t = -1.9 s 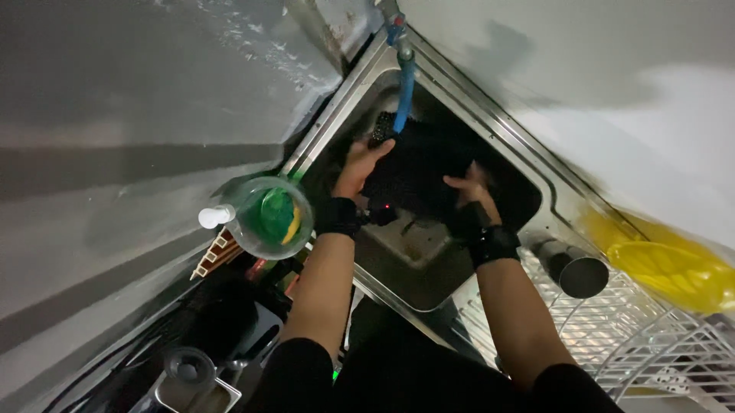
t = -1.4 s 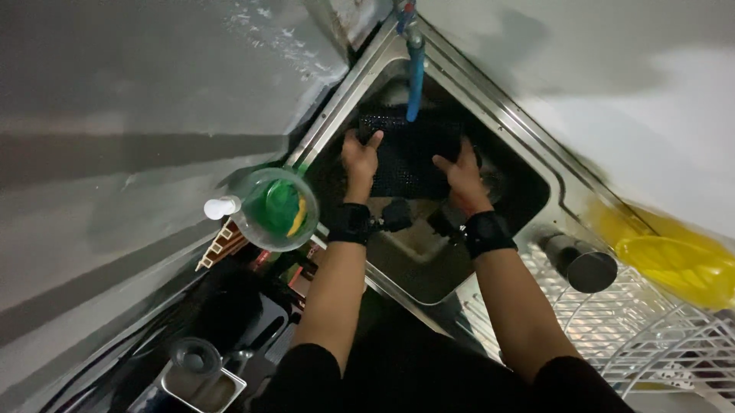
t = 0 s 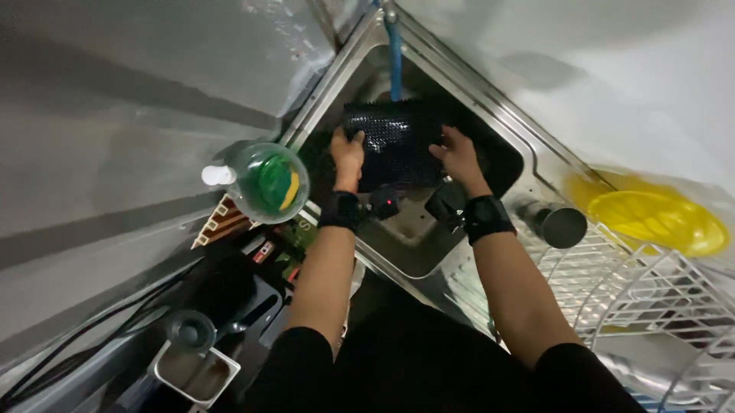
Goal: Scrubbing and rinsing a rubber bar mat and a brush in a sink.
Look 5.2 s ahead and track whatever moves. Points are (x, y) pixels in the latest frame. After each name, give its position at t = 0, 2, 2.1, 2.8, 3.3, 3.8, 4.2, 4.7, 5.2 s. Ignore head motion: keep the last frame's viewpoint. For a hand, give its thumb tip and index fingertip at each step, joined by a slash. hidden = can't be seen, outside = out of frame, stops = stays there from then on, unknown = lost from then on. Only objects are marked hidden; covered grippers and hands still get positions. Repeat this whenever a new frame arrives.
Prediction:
black rubber bar mat: (397, 143) (388, 145) (376, 148) (395, 158) (391, 184) (413, 212) (424, 192) (407, 242) (422, 279)
small black cleaning brush: hidden (469, 294) (469, 294) (469, 294) (486, 290) (476, 317) (475, 353) (488, 347) (508, 392)
left hand: (363, 131)/(349, 122) (340, 170)/(323, 163) (339, 171)/(321, 163) (372, 202)/(360, 191) (374, 243)/(367, 225) (390, 274)/(386, 238) (379, 252)/(382, 238) (368, 284)/(400, 273) (398, 323)/(430, 331)

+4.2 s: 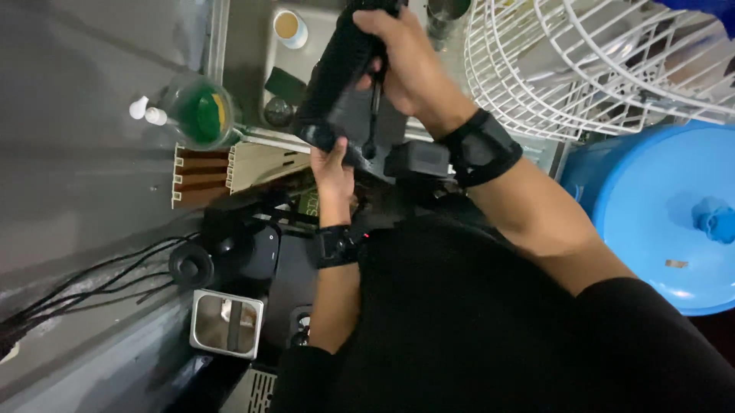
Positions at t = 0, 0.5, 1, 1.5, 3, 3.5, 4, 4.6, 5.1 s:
black rubber bar mat: (345, 75) (372, 132) (416, 157) (437, 164) (464, 171) stops
small black cleaning brush: (377, 92) (455, 124) (528, 162) (547, 168) (338, 77) (299, 42) (297, 42) (278, 41) (284, 36)
left hand: (329, 138)/(326, 128) (326, 161)/(331, 123) (388, 182)/(413, 163) (415, 185)/(436, 172) (218, 6)/(216, 8) unknown
right hand: (362, 24)/(357, 29) (438, 133)/(456, 88) (503, 169)/(526, 142) (528, 180)/(554, 151) (340, 74)/(333, 68) (302, 42)/(300, 47) (301, 45)/(298, 47) (285, 46)/(281, 45) (293, 43)/(288, 42)

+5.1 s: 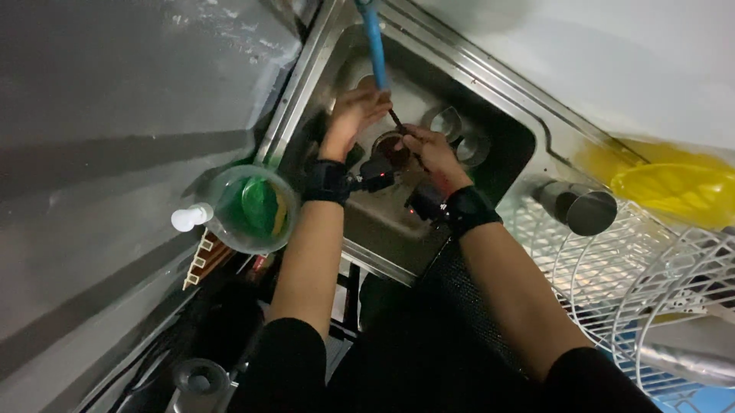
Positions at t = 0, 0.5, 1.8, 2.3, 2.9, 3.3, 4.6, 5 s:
small black cleaning brush: (403, 130) (402, 130) (439, 130) (412, 177) (260, 240) (255, 238) stops
left hand: (377, 94)/(382, 95) (375, 94)/(380, 88) outside/(360, 1) (342, 154)/(341, 137) (187, 224)/(186, 218) (177, 220)/(186, 205) stops
right hand: (406, 138)/(399, 128) (405, 135)/(401, 125) (442, 145)/(443, 123) (413, 193)/(409, 175) (274, 260)/(266, 233) (266, 255)/(260, 229) (264, 249)/(254, 223) (265, 249)/(254, 224)

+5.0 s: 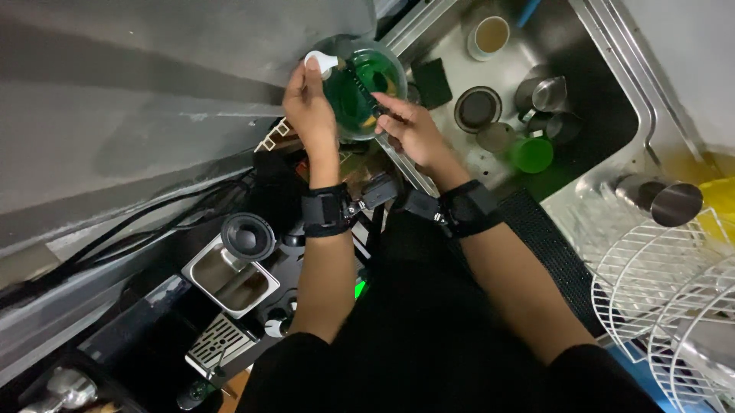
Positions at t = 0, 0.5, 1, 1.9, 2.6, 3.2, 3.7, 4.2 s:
black rubber bar mat: (531, 250) (531, 250) (531, 250) (585, 305) (607, 344) stops
small black cleaning brush: (372, 101) (373, 100) (392, 106) (607, 333) outside (637, 408) (636, 411) (635, 405)
left hand: (309, 62)/(316, 58) (311, 63)/(316, 57) (323, 60)/(330, 59) (544, 222)/(557, 196) (582, 326)/(641, 314) (553, 346)/(633, 341) (557, 348)/(634, 340) (566, 335)/(615, 324)
right hand: (382, 120)/(374, 94) (382, 121)/(375, 95) (398, 124)/(394, 97) (597, 351)/(613, 339) outside outside outside outside/(645, 408)

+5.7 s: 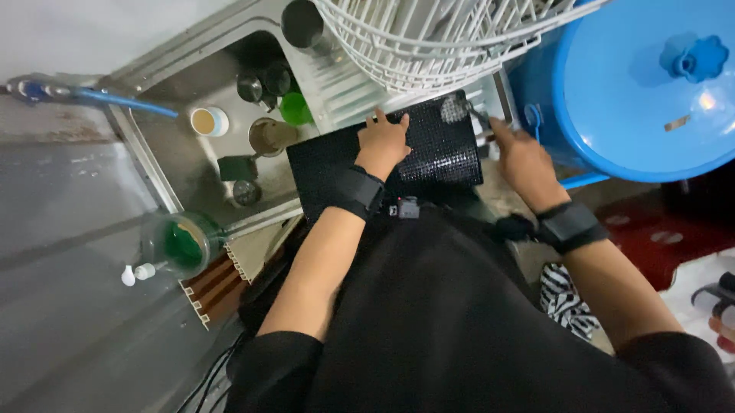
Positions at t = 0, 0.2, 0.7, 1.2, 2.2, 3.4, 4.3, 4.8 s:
black rubber bar mat: (386, 154) (386, 154) (386, 154) (383, 156) (382, 161) (374, 167) stops
small black cleaning brush: (483, 123) (472, 123) (477, 125) (467, 130) (467, 131) (456, 149) (474, 144) (479, 140)
left hand: (407, 151)/(407, 112) (406, 150)/(406, 111) (405, 149)/(403, 112) (399, 122)/(393, 123) (380, 150)/(373, 113) (374, 149)/(371, 117) (411, 180)/(409, 121) (410, 180)/(414, 120)
right hand: (504, 147)/(491, 120) (489, 148)/(477, 117) (492, 148)/(480, 116) (483, 147)/(468, 121) (481, 155)/(469, 130) (474, 164)/(459, 138) (491, 163)/(485, 146) (487, 152)/(487, 141)

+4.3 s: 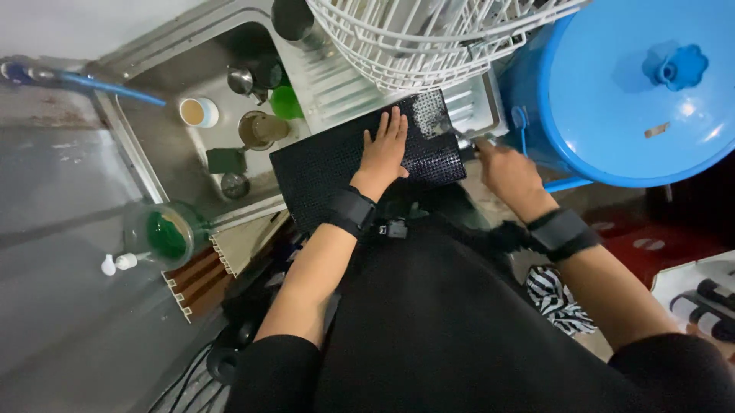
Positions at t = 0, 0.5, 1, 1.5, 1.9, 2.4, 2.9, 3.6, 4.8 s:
small black cleaning brush: (465, 139) (470, 135) (458, 152) (471, 154) (465, 154) (459, 125) (441, 131) (437, 119) (430, 126)
left hand: (403, 174)/(403, 115) (402, 173)/(408, 114) (401, 176)/(406, 116) (401, 175)/(404, 119) (398, 177)/(403, 120) (397, 175)/(403, 121) (395, 174)/(401, 120) (394, 170)/(394, 131) (391, 167)/(394, 130)
right hand: (481, 158)/(475, 141) (477, 148)/(478, 137) (473, 165)/(473, 153) (485, 171)/(482, 158) (473, 164)/(473, 152) (468, 144)/(469, 134) (456, 147)/(454, 134) (452, 138)/(451, 127) (447, 148)/(443, 133)

